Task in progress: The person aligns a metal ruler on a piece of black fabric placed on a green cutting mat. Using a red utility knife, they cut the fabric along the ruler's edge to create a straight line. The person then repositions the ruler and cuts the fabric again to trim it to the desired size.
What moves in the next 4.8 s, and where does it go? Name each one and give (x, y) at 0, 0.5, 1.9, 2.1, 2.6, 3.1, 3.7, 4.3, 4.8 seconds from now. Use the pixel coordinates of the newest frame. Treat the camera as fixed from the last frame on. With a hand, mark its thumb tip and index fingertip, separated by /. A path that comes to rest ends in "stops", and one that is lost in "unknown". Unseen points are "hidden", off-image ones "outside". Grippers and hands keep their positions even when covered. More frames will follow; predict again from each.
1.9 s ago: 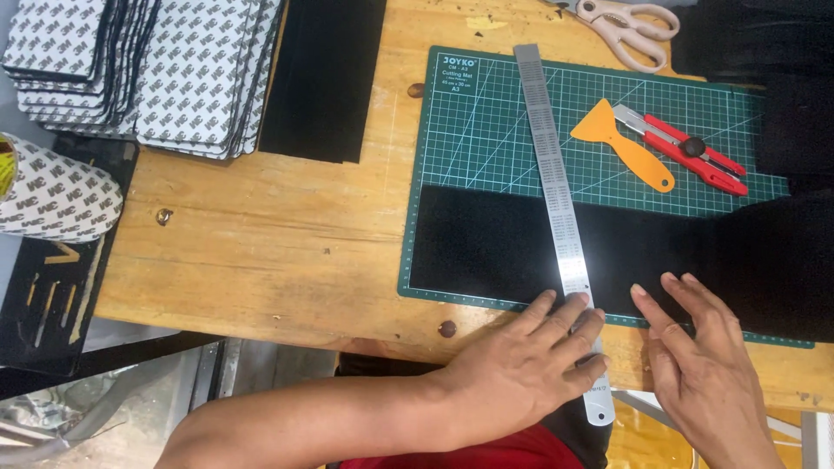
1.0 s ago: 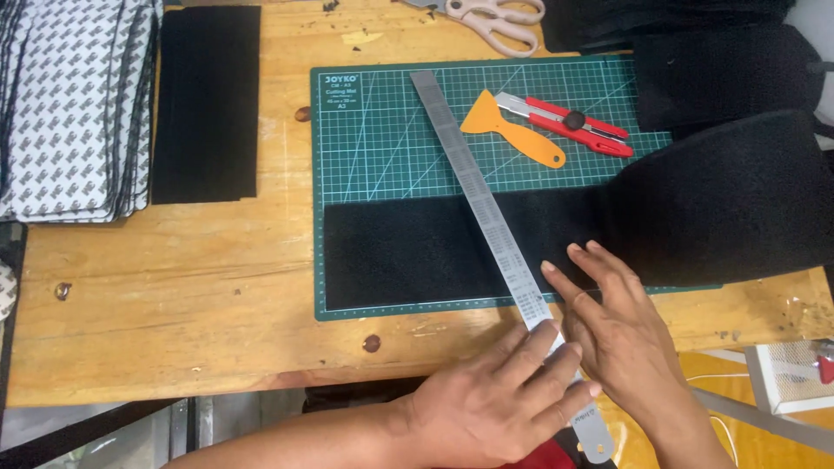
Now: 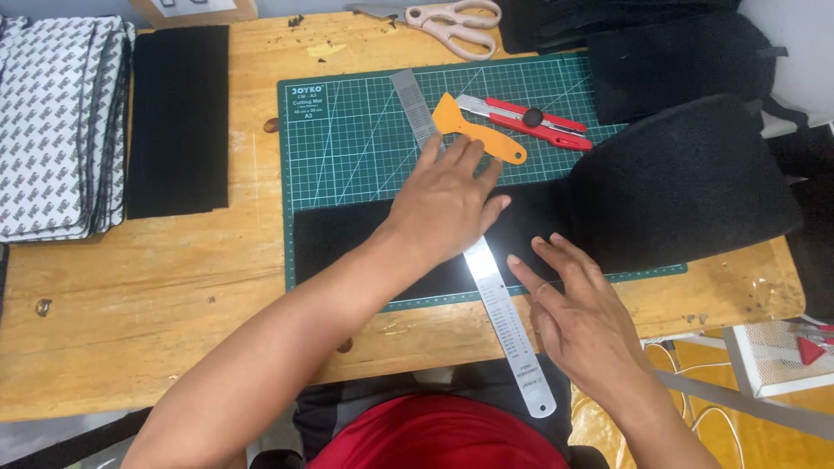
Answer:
metal ruler: (472, 242) (472, 242) (489, 241) stops
orange plastic scraper: (477, 133) (526, 95) stops
red utility knife: (525, 121) (562, 102) stops
left hand: (508, 200)/(499, 162) (533, 153)/(527, 119) (494, 253)/(484, 191) (493, 254)/(483, 191) (491, 255)/(480, 189) (437, 240)/(415, 176) (419, 240)/(403, 178) (362, 246)/(362, 184) (351, 244)/(348, 174)
right hand: (543, 298)/(511, 262) (543, 298)/(512, 261) (538, 297)/(519, 253) (539, 295)/(522, 247) (540, 301)/(509, 260) stops

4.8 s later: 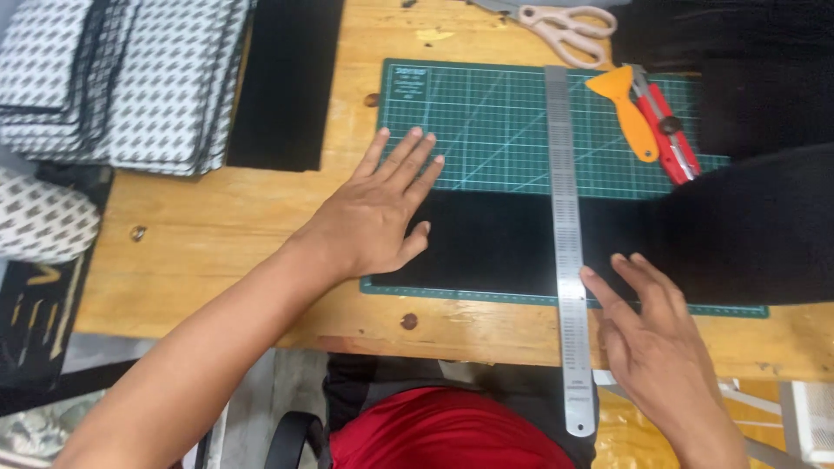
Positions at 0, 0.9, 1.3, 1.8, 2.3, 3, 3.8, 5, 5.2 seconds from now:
metal ruler: (568, 248) (572, 247) (577, 247) (583, 247) stops
left hand: (434, 227)/(444, 159) (578, 256)/(579, 213) (587, 257)/(585, 211) (588, 267)/(598, 209) (590, 268)/(602, 207) stops
right hand: (611, 320)/(587, 274) (615, 320)/(595, 272) (619, 314)/(607, 264) (621, 311)/(617, 254) (616, 310)/(616, 255) (620, 308)/(621, 254) (619, 308)/(632, 254) stops

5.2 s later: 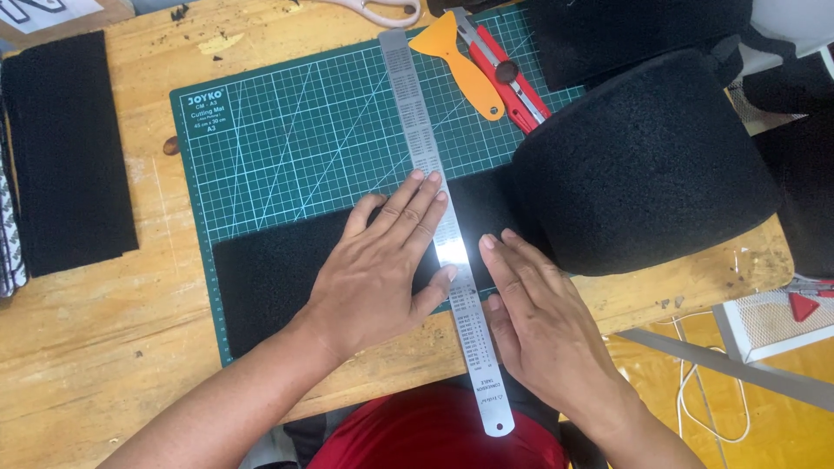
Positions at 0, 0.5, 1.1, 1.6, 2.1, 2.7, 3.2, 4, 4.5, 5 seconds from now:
red utility knife: (502, 70) (502, 70) (502, 70) (502, 70) (502, 70) (502, 70) (470, 29) (432, 31) (492, 249) (470, 243)
left hand: (453, 271)/(445, 193) (454, 271)/(445, 194) (455, 272)/(445, 193) (462, 283)/(444, 194) (466, 295)/(442, 192) stops
right hand: (490, 301)/(483, 243) (491, 300)/(484, 242) (490, 301)/(482, 243) (489, 302)/(481, 243) (486, 306)/(475, 243) (452, 91)/(467, 50) (498, 68)/(507, 42) (421, 72)/(459, 49) (475, 296)/(506, 226) (461, 287)/(477, 219)

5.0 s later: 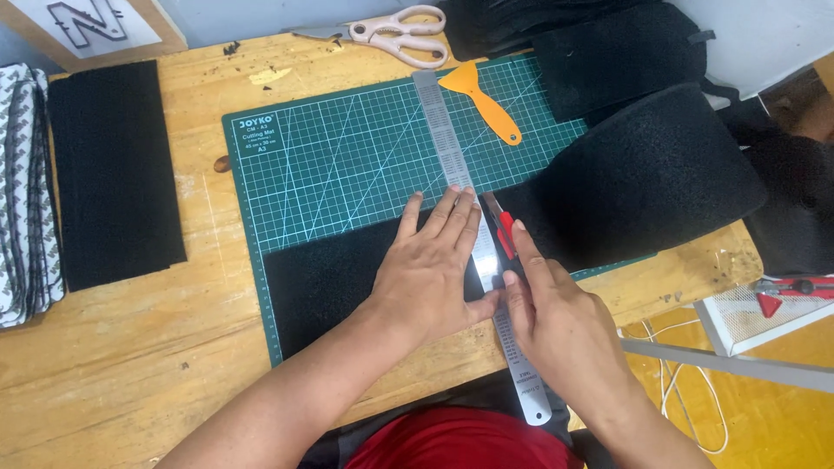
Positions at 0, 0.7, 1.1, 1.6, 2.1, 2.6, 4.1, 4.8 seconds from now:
red utility knife: (511, 248) (504, 243) (501, 241) (503, 251) (522, 301) (538, 342) (506, 243) (507, 257)
right hand: (506, 286)/(516, 227) (501, 282)/(511, 225) (499, 282)/(506, 223) (500, 299)/(506, 237) (519, 355)/(524, 288) (535, 398)/(542, 334) (503, 285)/(510, 227) (503, 303)/(508, 240)

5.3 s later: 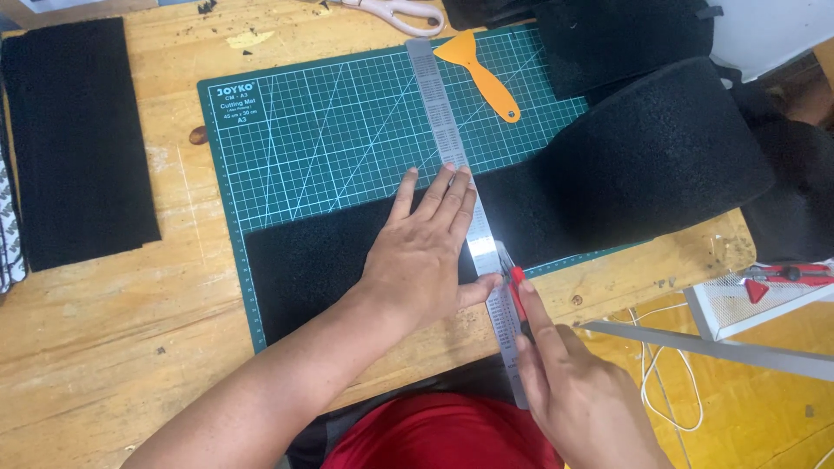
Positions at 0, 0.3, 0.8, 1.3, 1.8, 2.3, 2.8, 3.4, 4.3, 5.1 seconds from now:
red utility knife: (521, 298) (529, 323) (552, 319) (502, 224) (497, 223) (501, 237) (515, 275) (523, 313) (535, 337) (554, 220)
right hand: (518, 353)/(527, 288) (527, 382)/(534, 317) (548, 376)/(557, 305) (503, 267)/(512, 206) (498, 265)/(502, 206) (501, 284)/(506, 222) (514, 326)/(520, 259) (524, 368)/(532, 304) (538, 393)/(544, 330) (541, 267)/(570, 208)

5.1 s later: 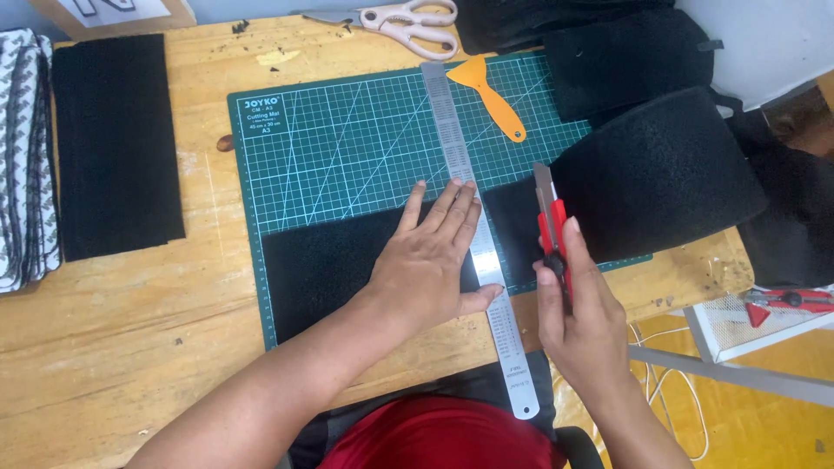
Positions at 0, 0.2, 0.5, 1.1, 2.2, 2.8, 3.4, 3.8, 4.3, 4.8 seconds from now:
metal ruler: (480, 240) (481, 242) (483, 251) (482, 260) (482, 239) (480, 240) (480, 238) (481, 232) stops
red utility knife: (554, 237) (542, 236) (517, 205) (524, 213) stops
left hand: (501, 291)/(478, 201) (503, 292)/(480, 200) (504, 300)/(477, 206) (395, 307)/(393, 255) (397, 278)/(385, 236) (342, 231)/(333, 198) (343, 235)/(331, 202) (336, 253)/(314, 220) (316, 247)/(294, 198) (304, 242)/(286, 203)
right hand: (540, 281)/(568, 226) (535, 279)/(557, 225) (515, 243)/(527, 195) (503, 272)/(514, 229) (498, 366)/(511, 300) (496, 362)/(506, 299) (497, 361)/(505, 297) (502, 358)/(509, 292) (504, 352)/(512, 288) (498, 355)/(508, 282)

